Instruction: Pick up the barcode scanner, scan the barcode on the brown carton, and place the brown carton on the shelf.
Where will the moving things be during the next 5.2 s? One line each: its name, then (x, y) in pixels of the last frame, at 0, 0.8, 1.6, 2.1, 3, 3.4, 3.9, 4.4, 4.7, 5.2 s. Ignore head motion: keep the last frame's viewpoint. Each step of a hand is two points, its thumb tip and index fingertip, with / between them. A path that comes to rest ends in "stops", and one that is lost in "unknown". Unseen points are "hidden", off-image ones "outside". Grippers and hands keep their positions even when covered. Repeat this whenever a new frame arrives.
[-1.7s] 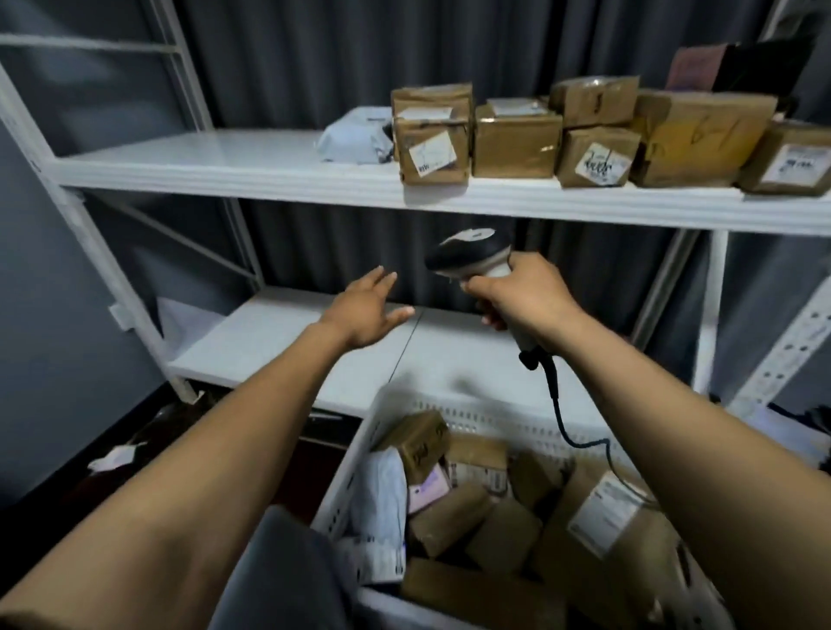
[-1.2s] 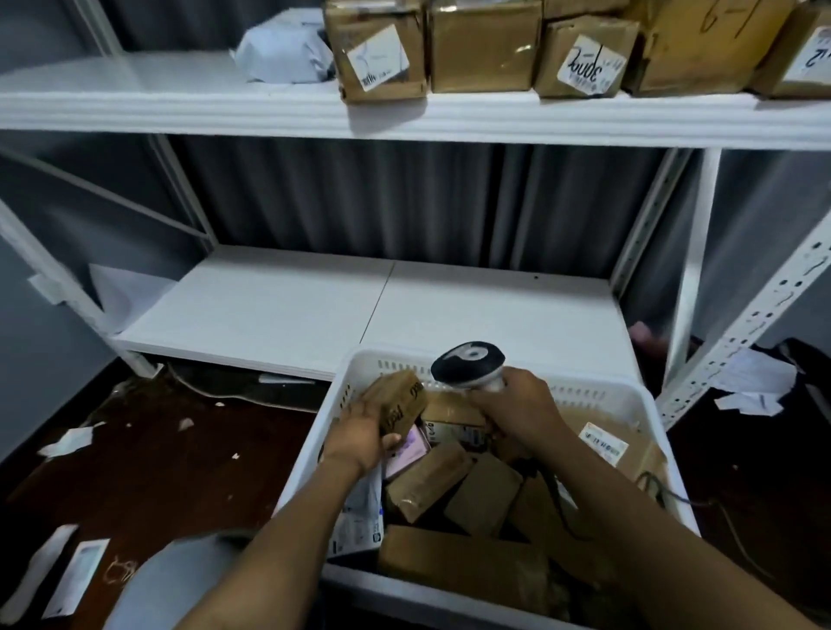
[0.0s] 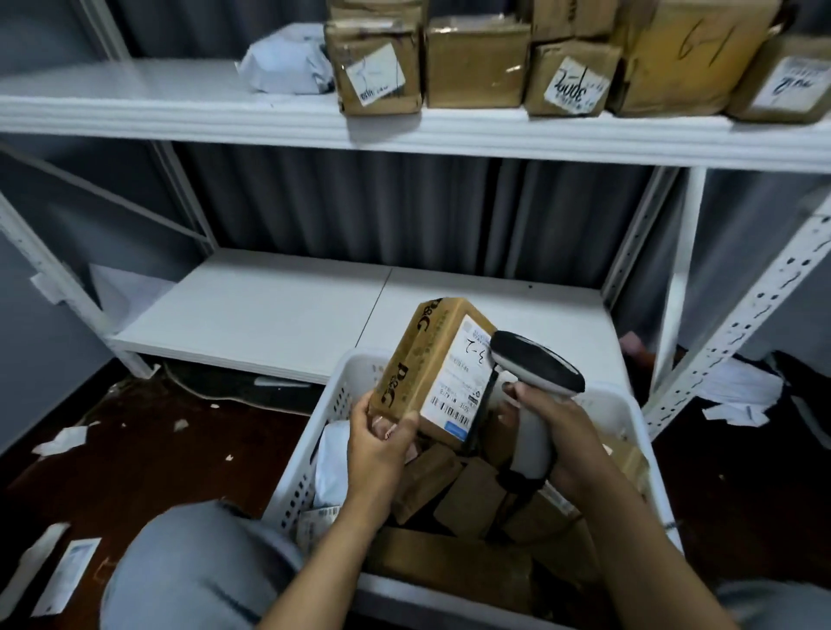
black and grey barcode scanner: (535, 377) (529, 375) (530, 366) (467, 282) (360, 3) outside (402, 6) (409, 26) (465, 118) (620, 365)
brown carton with green tape, labelled 1006: (435, 370) (402, 367) (363, 338) (348, 287) (243, 45) (268, 54) (266, 43) (281, 57) stops
left hand: (419, 416)/(389, 387) (395, 401)/(350, 350) (366, 376)/(316, 330) (310, 300)/(309, 297) outside/(224, 39) (224, 29)/(182, 29) (314, 99)/(277, 47) (327, 109)/(287, 53) (366, 166)/(329, 119) (516, 409)/(494, 363)
right hand: (510, 390)/(502, 383) (509, 394)/(517, 409) (514, 387)/(531, 405) (439, 306)/(439, 299) (334, 30)/(342, 41) (367, 21)/(382, 35) (382, 37)/(394, 51) (390, 53)/(404, 65) (449, 148)/(460, 155) (613, 390)/(619, 384)

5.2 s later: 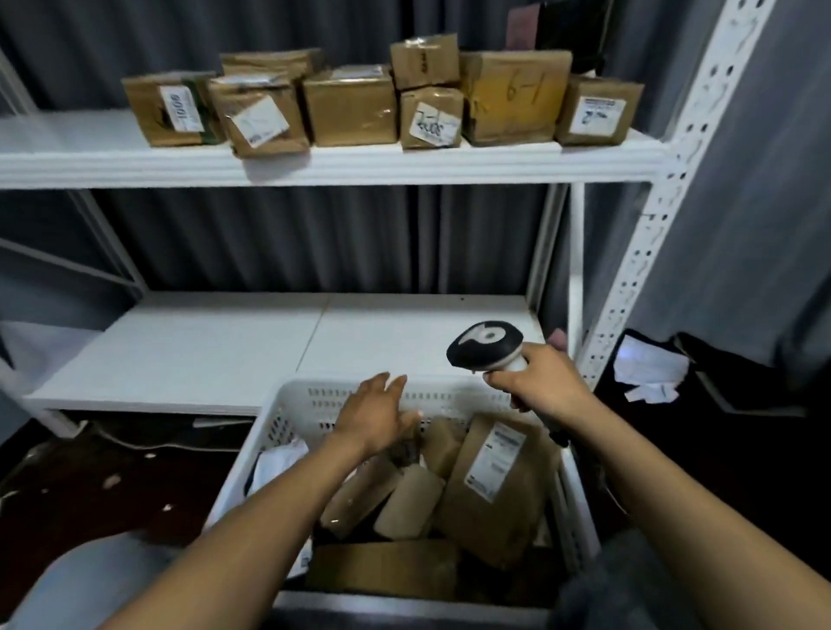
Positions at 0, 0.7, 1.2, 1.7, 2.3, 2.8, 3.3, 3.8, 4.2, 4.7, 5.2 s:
black and grey barcode scanner: (491, 352) (582, 383) (579, 377) (558, 364) (573, 365) (535, 362) (520, 375) (516, 363) (558, 352) (621, 154) outside
large flat brown carton marked 4-1: (496, 483) (519, 477) (513, 483) (491, 404) (485, 376) (450, 393) (441, 413) (440, 404) (450, 352) (403, 189) (348, 37)
left hand: (421, 407)/(402, 368) (541, 460)/(542, 419) (492, 474)/(518, 426) (443, 381)/(405, 370) (435, 382)/(394, 364) (399, 388)/(381, 348) (391, 396)/(390, 360) (393, 388)/(385, 352) (367, 352)/(350, 328) (322, 200)/(341, 212) (250, 37)/(251, 55)
right hand: (486, 375)/(493, 369) (582, 401)/(589, 400) (575, 395)/(580, 393) (545, 385)/(546, 395) (552, 365)/(544, 368) (517, 379)/(520, 391) (512, 400)/(529, 407) (508, 386)/(520, 392) (537, 368)/(540, 353) (575, 180)/(585, 165) (545, 3)/(560, 13)

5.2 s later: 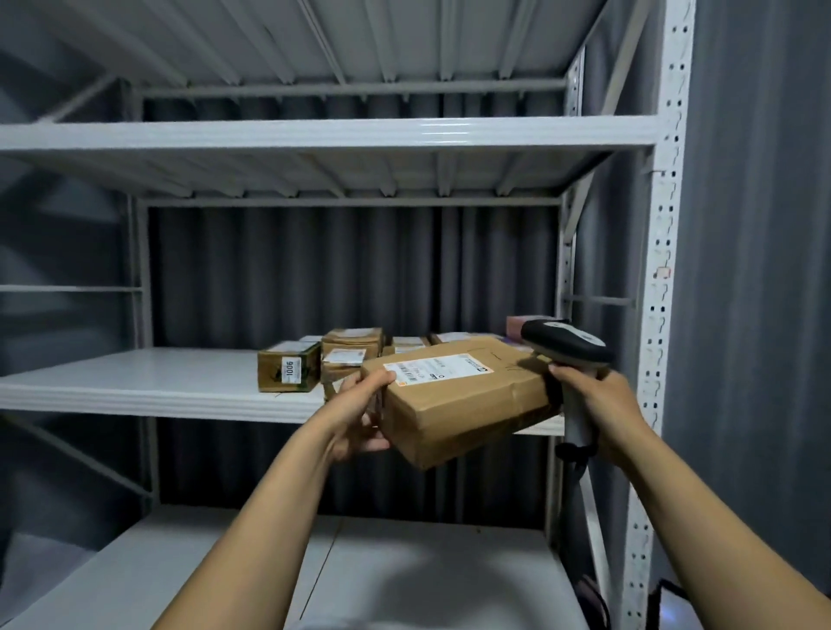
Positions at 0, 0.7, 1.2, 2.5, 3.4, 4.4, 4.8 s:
black and grey barcode scanner: (569, 353) (577, 312) (575, 316) (552, 328) (544, 419) outside outside
large flat brown carton marked 4-1: (461, 396) (476, 317) (500, 324) (497, 322) (484, 326) stops
left hand: (395, 374)/(383, 372) (461, 306)/(427, 315) (485, 309)/(454, 318) (490, 336)/(477, 307) (484, 450)/(472, 410) outside outside
right hand: (545, 370)/(552, 368) (562, 325)/(567, 323) (564, 329)/(566, 328) (543, 336)/(546, 337) (535, 438)/(540, 447) outside outside

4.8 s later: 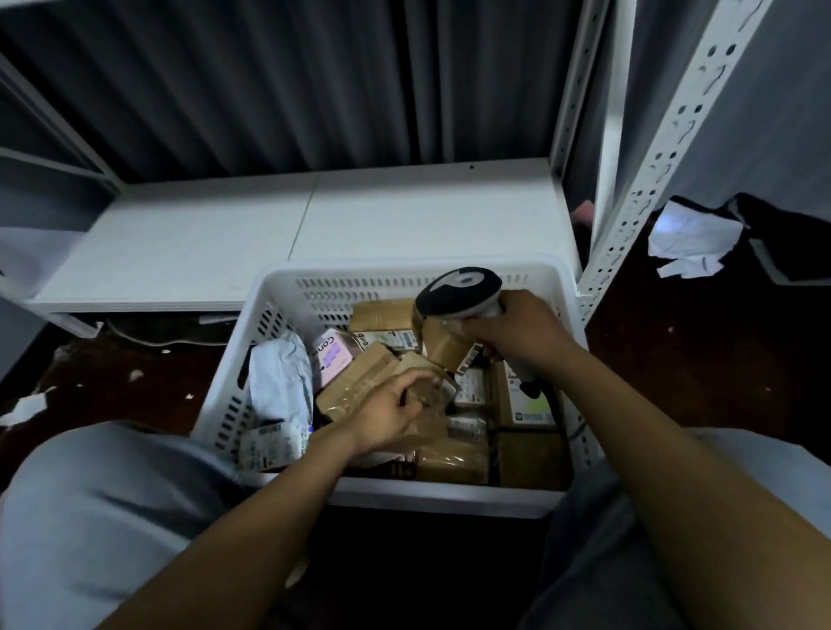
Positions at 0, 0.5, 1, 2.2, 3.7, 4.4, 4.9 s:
black and grey barcode scanner: (464, 299) (451, 294) (496, 268) (484, 262) outside outside outside
long narrow taped brown carton: (387, 422) (348, 370) (368, 302) (335, 293) hidden hidden hidden
left hand: (422, 403)/(440, 383) (347, 340)/(317, 300) (324, 326)/(298, 278) (315, 336)/(272, 301) outside outside outside
right hand: (459, 322)/(466, 314) (446, 318)/(451, 320) (471, 273)/(474, 276) (472, 285)/(485, 300) outside outside outside

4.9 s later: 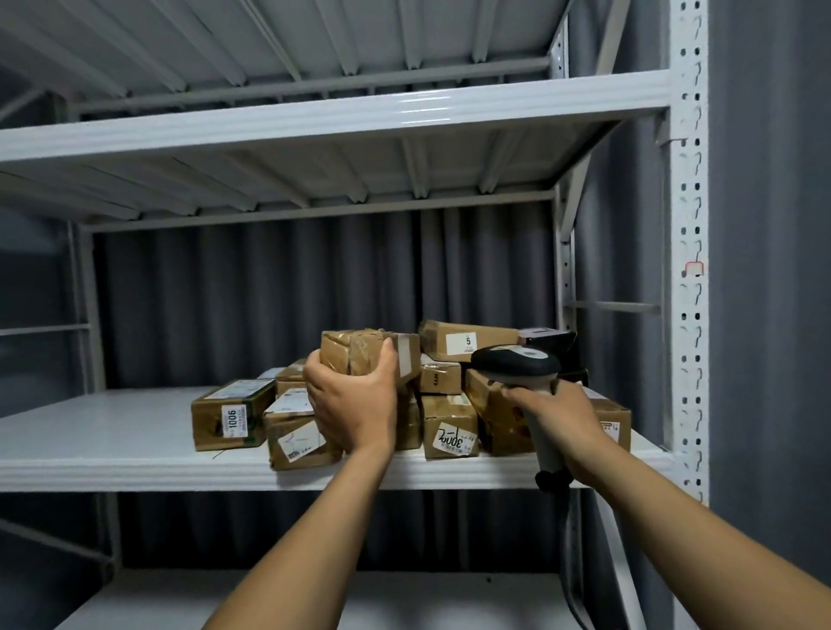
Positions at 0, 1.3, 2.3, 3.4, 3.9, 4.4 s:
black and grey barcode scanner: (521, 372) (482, 361) (500, 613) outside outside outside
long narrow taped brown carton: (371, 356) (397, 361) stops
left hand: (387, 337)/(323, 350) (395, 378)/(392, 339) outside/(393, 586) outside outside outside
right hand: (501, 386)/(504, 385) (468, 376)/(476, 378) outside outside outside outside

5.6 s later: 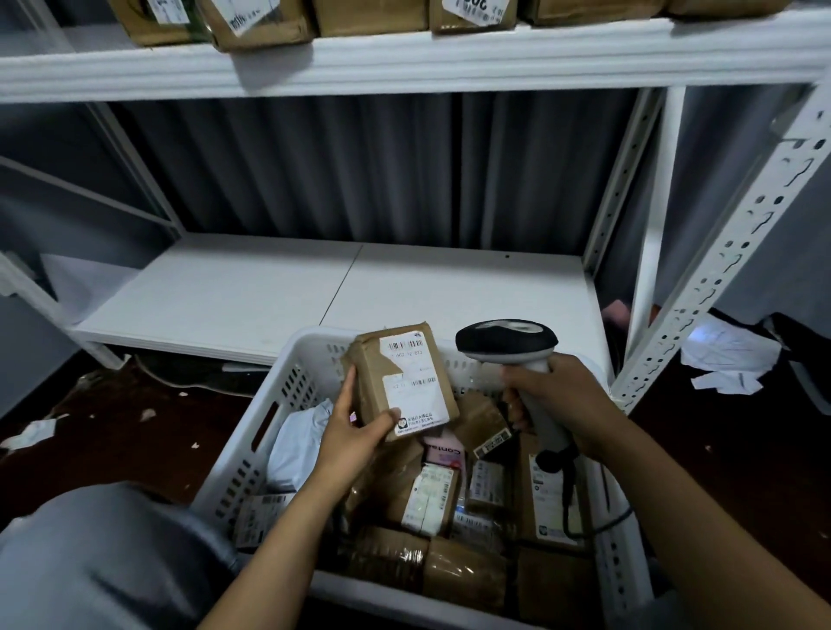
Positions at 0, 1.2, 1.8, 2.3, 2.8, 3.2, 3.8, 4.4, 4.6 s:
black and grey barcode scanner: (512, 348) outside outside outside outside (678, 204) (604, 346) (588, 334) (584, 325)
small brown carton marked 2-2: (403, 381) outside outside outside outside outside hidden hidden hidden
tiny brown carton with wraparound white label: (480, 425) (480, 425) (480, 425) (480, 425) (480, 425) (480, 425) (496, 428) (485, 409) (478, 385)
left hand: (398, 412)/(357, 360) outside outside outside outside (519, 238)/(519, 186) (497, 428)/(488, 388) (495, 422)/(456, 382) (479, 388)/(441, 365)
right hand: (500, 372)/(504, 387) outside outside outside outside (639, 238)/(649, 248) (588, 361)/(597, 374) (575, 349)/(580, 358) (567, 343)/(572, 347)

